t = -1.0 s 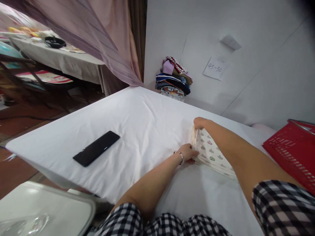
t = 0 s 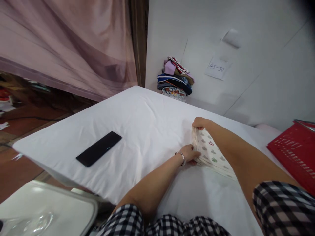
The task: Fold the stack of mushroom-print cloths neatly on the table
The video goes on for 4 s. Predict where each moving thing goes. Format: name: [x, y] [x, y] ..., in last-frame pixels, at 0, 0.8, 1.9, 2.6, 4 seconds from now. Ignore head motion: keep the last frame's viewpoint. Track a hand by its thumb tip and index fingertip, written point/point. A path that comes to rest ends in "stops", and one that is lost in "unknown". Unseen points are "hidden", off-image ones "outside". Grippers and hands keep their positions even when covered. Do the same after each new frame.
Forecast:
left hand: [201, 155]/[196, 152] [201, 154]/[197, 152] [199, 155]/[196, 152] [198, 154]/[194, 152] [195, 148]/[188, 142]

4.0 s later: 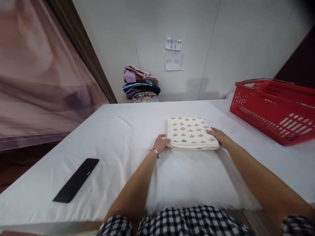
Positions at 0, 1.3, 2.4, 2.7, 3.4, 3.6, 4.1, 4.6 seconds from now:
stack of folded cream mushroom-print cloths: [190, 132] [195, 135] [195, 135] [193, 135] [188, 139] stops
left hand: [171, 139]/[165, 136] [179, 158]/[183, 145] [191, 148]/[197, 137] [184, 145]/[191, 136] [175, 151]/[183, 146] [174, 151]/[181, 145] [166, 151]/[174, 143] [160, 139]/[160, 146]
right hand: [205, 131]/[206, 129] [213, 137]/[214, 130] [215, 134]/[214, 129] [213, 136]/[210, 132] [206, 129]/[212, 124] [203, 127]/[209, 122] [200, 129]/[200, 122] [182, 143]/[180, 140]

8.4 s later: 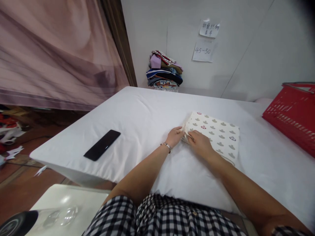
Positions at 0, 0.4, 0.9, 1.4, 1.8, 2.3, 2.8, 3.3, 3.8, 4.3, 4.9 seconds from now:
right hand: [190, 136]/[189, 138] [189, 137]/[189, 139] [191, 135]/[188, 138] [191, 135]/[190, 137] [188, 137]/[188, 138] [189, 136]/[188, 138] [189, 136]/[188, 138] [189, 140]/[187, 142] [195, 125]/[195, 119] [194, 120]/[195, 115] [192, 153]/[189, 139]

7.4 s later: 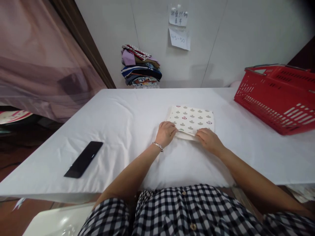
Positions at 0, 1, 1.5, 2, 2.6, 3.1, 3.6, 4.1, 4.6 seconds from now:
left hand: [177, 130]/[178, 132] [175, 128]/[178, 130] [172, 131]/[175, 133] [171, 133]/[175, 132] [183, 130]/[180, 122] [181, 131]/[179, 123] [166, 126]/[167, 122] [177, 131]/[177, 125] [178, 132]/[178, 126]
right hand: [197, 135]/[195, 139] [196, 137]/[192, 136] [194, 139]/[190, 138] [192, 144]/[187, 134] [192, 147]/[186, 137] [198, 120]/[199, 115] [199, 120]/[199, 116] [194, 136]/[190, 129] unknown

